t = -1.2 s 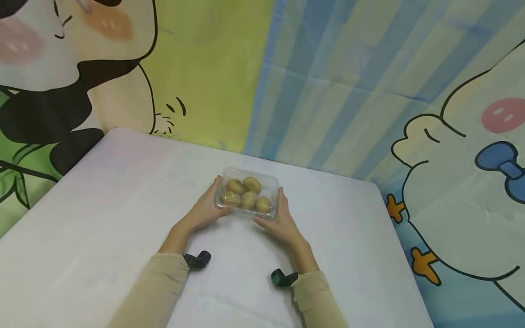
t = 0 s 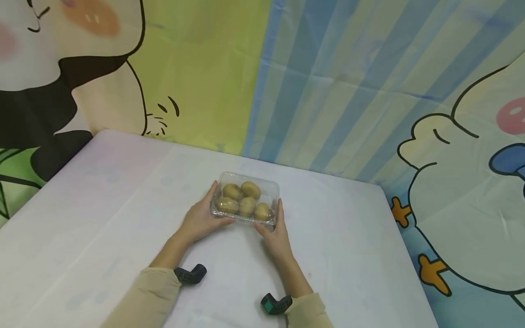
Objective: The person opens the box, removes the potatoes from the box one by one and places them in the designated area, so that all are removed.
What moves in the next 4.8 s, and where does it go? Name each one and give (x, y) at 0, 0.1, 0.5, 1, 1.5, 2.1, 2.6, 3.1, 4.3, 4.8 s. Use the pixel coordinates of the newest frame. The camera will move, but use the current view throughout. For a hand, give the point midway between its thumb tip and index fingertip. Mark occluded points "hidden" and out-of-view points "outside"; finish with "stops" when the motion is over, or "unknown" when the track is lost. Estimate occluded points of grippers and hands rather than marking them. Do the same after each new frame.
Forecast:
right hand: (266, 210) (266, 210) (269, 211) (274, 211) (276, 210) (261, 207) (263, 207) (265, 205) (274, 190) (280, 185)

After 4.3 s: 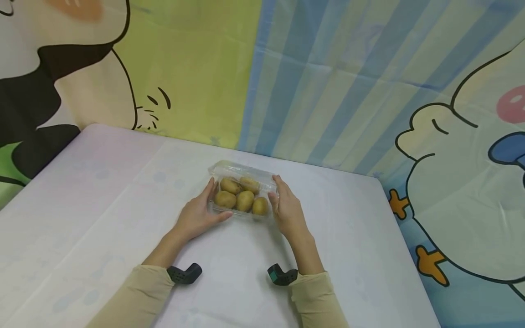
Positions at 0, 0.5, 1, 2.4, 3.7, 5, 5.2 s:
small yellow potato: (260, 206) (260, 206) (260, 206) (260, 206) (256, 207) (258, 190) (258, 190)
right hand: (270, 184) (277, 179) (285, 176) (258, 199) (257, 210) (255, 187) (257, 187)

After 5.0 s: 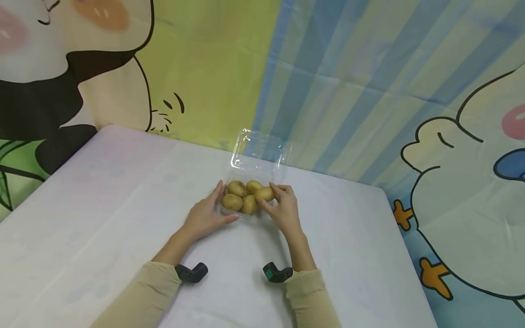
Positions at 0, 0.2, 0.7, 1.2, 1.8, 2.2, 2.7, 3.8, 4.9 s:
small yellow potato: (264, 194) (265, 194) (264, 194) (265, 194) (265, 195) (265, 195) (270, 194) (292, 188) (307, 191)
right hand: (261, 191) (263, 191) (260, 191) (263, 193) (263, 197) (263, 196) (267, 196) (291, 189) (306, 192)

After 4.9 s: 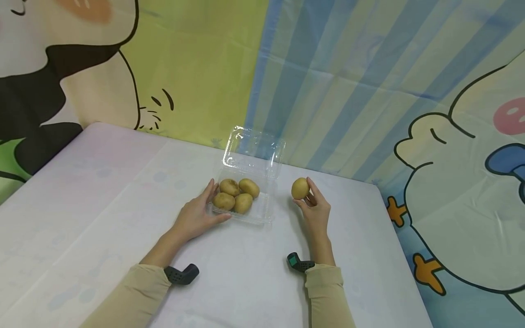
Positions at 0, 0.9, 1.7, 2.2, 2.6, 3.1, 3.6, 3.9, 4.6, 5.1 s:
right hand: (299, 190) (301, 193) (300, 195) (300, 196) (300, 195) (301, 195) (302, 196) (303, 195) (305, 187) (285, 184)

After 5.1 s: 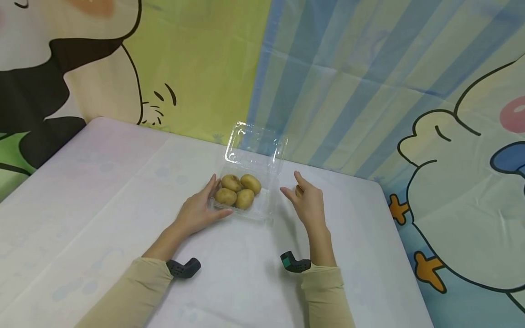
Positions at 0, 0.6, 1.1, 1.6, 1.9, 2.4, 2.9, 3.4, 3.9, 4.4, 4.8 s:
right hand: (287, 180) (260, 192) (248, 200) (244, 208) (244, 208) (250, 200) (249, 201) (248, 200) stops

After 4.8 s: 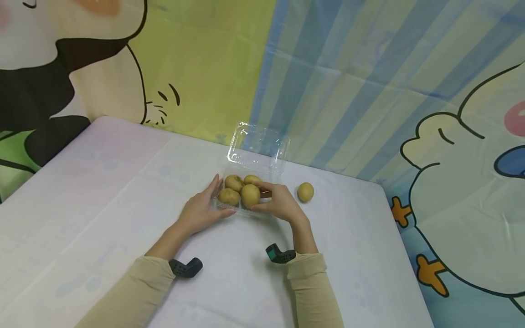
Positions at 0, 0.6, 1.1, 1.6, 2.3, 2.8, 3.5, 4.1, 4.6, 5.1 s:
small yellow potato: (250, 196) (252, 194) (264, 192) (280, 187) (313, 186) (325, 188) (325, 194) (323, 195) stops
right hand: (249, 197) (250, 195) (263, 194) (279, 190) (313, 188) (326, 189) (326, 196) (324, 197) stops

